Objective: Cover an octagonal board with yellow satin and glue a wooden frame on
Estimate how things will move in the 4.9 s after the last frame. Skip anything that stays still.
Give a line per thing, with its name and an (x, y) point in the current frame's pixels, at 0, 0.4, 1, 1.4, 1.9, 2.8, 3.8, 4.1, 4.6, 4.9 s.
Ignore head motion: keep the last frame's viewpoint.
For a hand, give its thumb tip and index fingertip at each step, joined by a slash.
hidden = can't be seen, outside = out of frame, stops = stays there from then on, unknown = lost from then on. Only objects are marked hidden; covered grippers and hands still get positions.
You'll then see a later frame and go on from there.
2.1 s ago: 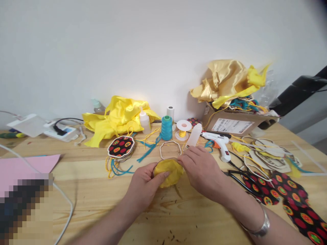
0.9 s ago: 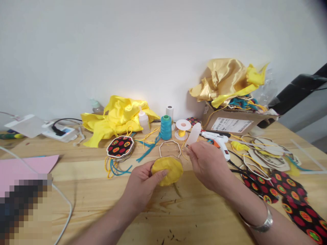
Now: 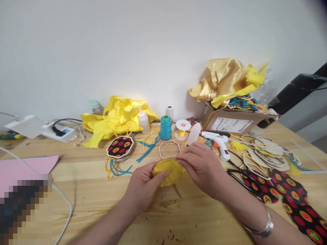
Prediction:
yellow satin-covered octagonal board: (169, 172) (169, 172) (165, 167) (166, 168) (166, 169) (162, 164) (163, 167) (163, 165) stops
translucent glue bottle with label: (193, 135) (193, 135) (193, 135) (193, 135) (193, 135) (193, 135) (204, 122) (192, 136) (201, 144) (208, 151)
left hand: (170, 171)/(173, 167) (171, 172)/(172, 169) (166, 165)/(168, 159) (167, 167)/(168, 161) (168, 167)/(169, 163) (163, 163)/(164, 156) (164, 164)/(166, 157) (164, 164)/(167, 157) (163, 162)/(166, 157) (162, 162)/(165, 155)
right hand: (179, 158)/(176, 160) (182, 157)/(180, 160) (195, 153)/(185, 151) (182, 160)/(178, 163) (182, 159)/(184, 167) (213, 142)/(220, 151) (198, 132)/(194, 123) (196, 142)/(201, 117) (195, 172)/(200, 128) unknown

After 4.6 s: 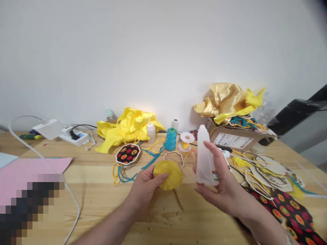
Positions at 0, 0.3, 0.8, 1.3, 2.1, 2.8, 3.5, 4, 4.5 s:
translucent glue bottle with label: (205, 158) (211, 165) (223, 180) (215, 184) (205, 193) (207, 195) stops

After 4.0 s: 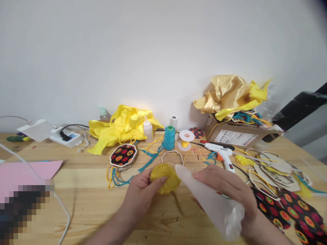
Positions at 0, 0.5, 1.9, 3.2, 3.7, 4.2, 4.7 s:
translucent glue bottle with label: (212, 202) (211, 202) hidden (200, 143) (196, 147) (197, 149) (197, 149)
left hand: (169, 177)/(169, 171) (169, 176)/(170, 171) (164, 172)/(166, 167) (165, 173)/(167, 167) (167, 174)/(170, 166) (167, 176)/(171, 168) (168, 178)/(168, 175)

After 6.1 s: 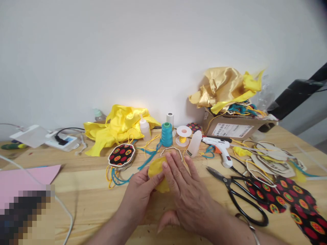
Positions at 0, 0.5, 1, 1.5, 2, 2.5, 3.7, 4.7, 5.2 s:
yellow satin-covered octagonal board: (163, 174) (165, 174) (175, 188) (176, 190) (176, 191) (175, 194) (177, 186) stops
left hand: (165, 172)/(168, 162) (165, 172)/(168, 165) (178, 186)/(179, 183) (178, 189)/(178, 188) (175, 183)/(180, 183) (169, 176)/(171, 178) (163, 168)/(172, 171) (170, 174)/(174, 179) (177, 185)/(178, 182)
right hand: (157, 225)/(164, 165) (169, 206)/(180, 149) (175, 173)/(175, 174) (175, 170)/(178, 181) (176, 171)/(181, 182) (174, 174)/(179, 185) (178, 166)/(182, 176) stops

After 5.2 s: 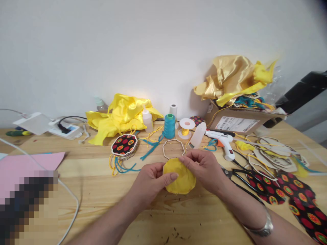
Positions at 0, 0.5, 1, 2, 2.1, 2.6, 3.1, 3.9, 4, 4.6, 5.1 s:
yellow satin-covered octagonal board: (179, 176) (175, 170) (172, 165) (169, 160) (168, 159) (171, 155) (171, 155) (169, 158) (168, 158) (161, 153) (163, 155)
left hand: (180, 174)/(180, 172) (174, 166)/(177, 168) (170, 162)/(174, 161) (167, 158)/(170, 156) (166, 158)/(169, 155) (164, 156)/(171, 158) (164, 154)/(170, 158) (170, 162)/(170, 156) (170, 163)/(171, 158) (165, 157)/(165, 152) (166, 158)/(166, 154)
right hand: (180, 157)/(186, 168) (188, 144)/(181, 163) (180, 155)/(183, 167) (179, 153)/(181, 171) (176, 159)/(183, 173) (179, 159)/(187, 171) (179, 160)/(187, 171) (177, 162)/(187, 174) (176, 163)/(186, 175) (217, 174)/(214, 180) (253, 197)/(238, 179)

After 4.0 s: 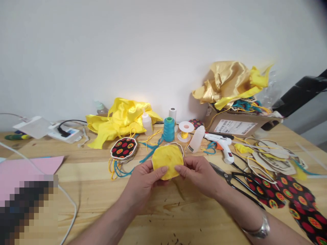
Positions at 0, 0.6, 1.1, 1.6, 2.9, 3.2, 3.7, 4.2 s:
yellow satin-covered octagonal board: (168, 162) (161, 157) stops
black-handled scissors: (237, 182) (237, 186) (238, 188) (208, 170) (190, 171) stops
left hand: (170, 167)/(170, 162) (165, 161)/(165, 155) (165, 162)/(166, 158) (165, 163)/(168, 159) (165, 162)/(166, 156) stops
right hand: (176, 167)/(186, 179) (216, 178)/(214, 184) (254, 201)/(238, 182) (190, 175)/(188, 155) (177, 180)/(189, 168) (178, 178)/(189, 168) (178, 177)/(190, 168) (179, 174)/(191, 170)

